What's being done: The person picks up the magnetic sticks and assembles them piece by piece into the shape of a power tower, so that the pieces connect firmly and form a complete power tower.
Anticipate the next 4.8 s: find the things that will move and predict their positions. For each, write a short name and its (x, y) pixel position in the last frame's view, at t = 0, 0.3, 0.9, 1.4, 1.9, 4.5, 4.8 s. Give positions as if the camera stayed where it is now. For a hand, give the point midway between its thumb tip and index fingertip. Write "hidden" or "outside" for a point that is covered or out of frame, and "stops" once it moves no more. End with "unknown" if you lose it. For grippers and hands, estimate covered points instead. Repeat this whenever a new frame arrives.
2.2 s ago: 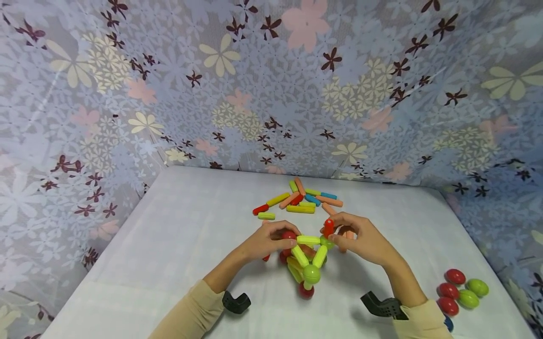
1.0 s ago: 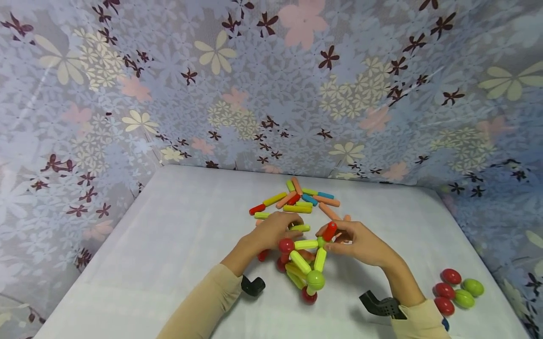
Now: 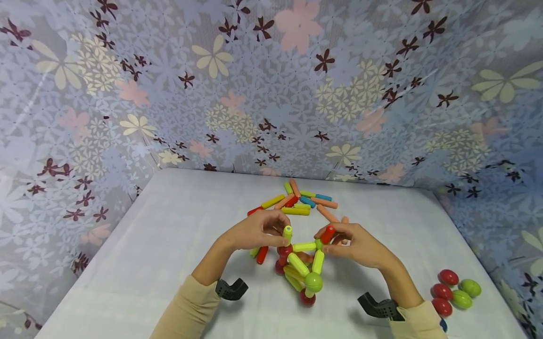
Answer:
short lime magnetic stick: (255, 251) (255, 251) (255, 251) (262, 225) (318, 267) stops
green magnetic ball: (470, 288) (470, 288) (470, 288) (470, 288) (470, 288) (452, 268) (407, 234)
left hand: (295, 236) (294, 235) (277, 236) (271, 228) (325, 265) (300, 249) (300, 250)
right hand: (326, 240) (327, 242) (324, 236) (326, 240) (326, 241) (445, 265) (410, 231)

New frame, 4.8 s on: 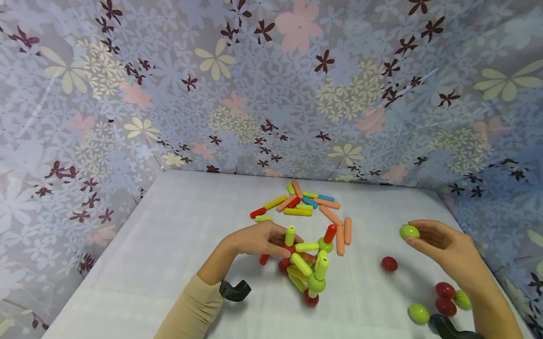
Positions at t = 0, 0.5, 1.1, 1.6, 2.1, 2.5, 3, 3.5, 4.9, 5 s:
green magnetic ball: (410, 233) (335, 222) (335, 224) (335, 224) (335, 224) (335, 224) (335, 224) (335, 224) (330, 217) (331, 217)
red magnetic ball: (389, 264) (389, 264) (389, 264) (389, 264) (389, 264) (389, 264) (364, 241) (355, 218) (334, 257) (332, 253)
red magnetic ball: (445, 290) (445, 290) (445, 290) (445, 290) (431, 285) (410, 275) (397, 275) stops
red magnetic ball: (445, 306) (445, 306) (445, 306) (445, 306) (440, 303) (416, 291) (401, 289) stops
green magnetic ball: (463, 299) (463, 299) (463, 299) (463, 299) (451, 296) (428, 288) hidden hidden (426, 291) (426, 291)
green magnetic ball: (419, 314) (419, 314) (419, 314) (419, 314) (419, 314) (394, 304) (370, 291) stops
dark blue magnetic ball: (438, 324) (438, 324) (438, 324) (438, 324) (438, 324) (415, 325) (388, 321) (381, 318) stops
right hand: (412, 230) (342, 222) (399, 224) (448, 263) (419, 252) (377, 244) (362, 239) (361, 217) (322, 273) (323, 271)

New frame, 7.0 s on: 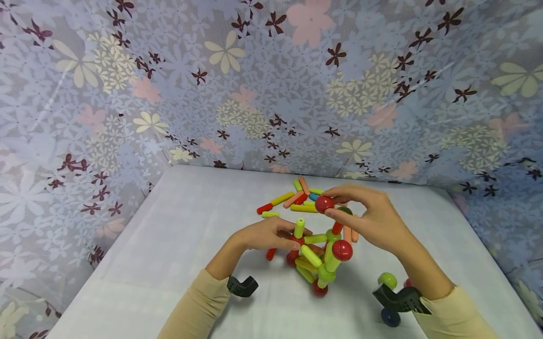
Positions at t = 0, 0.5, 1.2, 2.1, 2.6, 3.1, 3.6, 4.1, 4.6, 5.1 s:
magnetic stick and ball tower: (313, 259) (313, 257) (306, 248) stops
short red magnetic stick: (338, 227) (333, 225) (328, 223) stops
short lime magnetic stick: (300, 228) (300, 228) (291, 221) stops
short lime magnetic stick: (333, 264) (333, 264) (319, 255) stops
green magnetic ball: (344, 213) (339, 212) (333, 210) stops
red magnetic ball: (342, 250) (342, 250) (326, 242) stops
red magnetic ball: (324, 204) (304, 214) (294, 205) stops
long orange magnetic stick: (355, 234) (355, 232) (355, 231) (361, 226) (361, 212) (353, 220) (340, 228) (333, 228) (339, 230) (330, 228)
left hand: (310, 242) (310, 241) (298, 235) (302, 225) stops
right hand: (332, 208) (314, 213) (355, 223) (360, 232) (365, 212) (358, 216) (345, 229) (336, 234) (342, 233) (331, 236)

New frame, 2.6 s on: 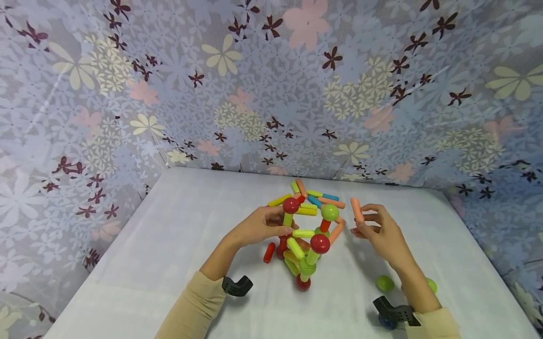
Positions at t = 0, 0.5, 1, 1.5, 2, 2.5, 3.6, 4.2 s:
long orange magnetic stick: (358, 214) (350, 222) (337, 231) (330, 231) (336, 232) (327, 230) (321, 231) (320, 226)
right hand: (362, 214) (354, 218) (342, 231) (333, 236) (339, 235) (328, 238) (332, 275) (320, 271)

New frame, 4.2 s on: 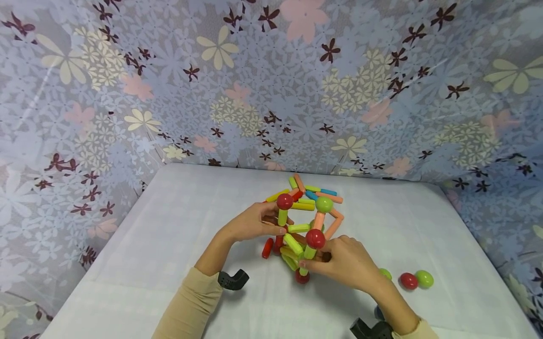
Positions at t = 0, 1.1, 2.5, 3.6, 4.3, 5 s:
short red magnetic stick: hidden (283, 211) (284, 229) (294, 252) (298, 245) (302, 248)
short lime magnetic stick: (283, 218) hidden (320, 254) (325, 234) (320, 220) (319, 219)
short lime magnetic stick: (310, 251) (321, 211) (316, 211) (288, 214) (280, 212) (279, 216)
green magnetic ball: (323, 204) (285, 196) (285, 215) (296, 237) (303, 231) (307, 234)
red magnetic ball: (315, 238) (324, 197) (317, 198) (290, 200) (281, 198) (280, 203)
red magnetic ball: (284, 202) (299, 230) (321, 242) (334, 225) (327, 209) (328, 209)
long orange magnetic stick: (318, 221) (304, 209) (302, 218) (290, 227) stops
long orange magnetic stick: (333, 227) (332, 224) (323, 220) (307, 220) (300, 213) (299, 215)
short blue magnetic stick: (311, 196) (311, 196) (311, 196) (311, 196) (311, 196) (331, 192)
left hand: (295, 224) (293, 215) (307, 232) (287, 244) (292, 217) (288, 221)
right hand: (319, 266) (330, 229) (327, 228) (328, 237) (340, 219) (349, 216)

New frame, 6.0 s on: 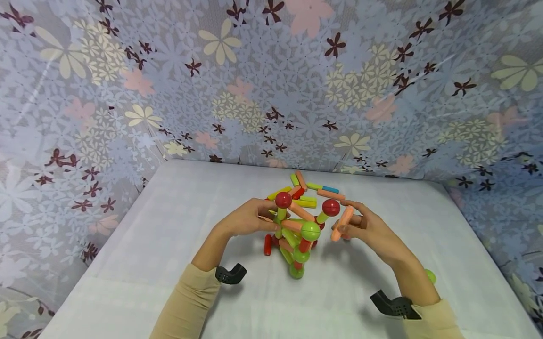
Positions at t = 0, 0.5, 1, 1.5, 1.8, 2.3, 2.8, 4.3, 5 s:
short red magnetic stick: (305, 246) (305, 246) (303, 247) (305, 245) (313, 248) (315, 249) (312, 245) stops
short lime magnetic stick: (281, 214) (281, 214) (281, 214) (281, 213) (279, 222) (279, 225) (281, 217) (285, 215) (281, 218)
green magnetic ball: (310, 232) (310, 232) (306, 233) (309, 231) (319, 234) (320, 235) (316, 231) stops
red magnetic ball: (331, 207) (331, 207) (329, 203) (323, 198) (318, 197) (316, 197) (321, 196) (325, 196) (319, 196)
long orange magnetic stick: (342, 223) (325, 227) (320, 220) (317, 215) (315, 216) (315, 217) (317, 213) hidden hidden
short blue magnetic stick: hidden hidden hidden hidden hidden hidden (347, 225) (321, 212) (319, 210)
right hand: (343, 217) (325, 234) (319, 229) (318, 234) (320, 235) (324, 232) (347, 224) (329, 205) (325, 237)

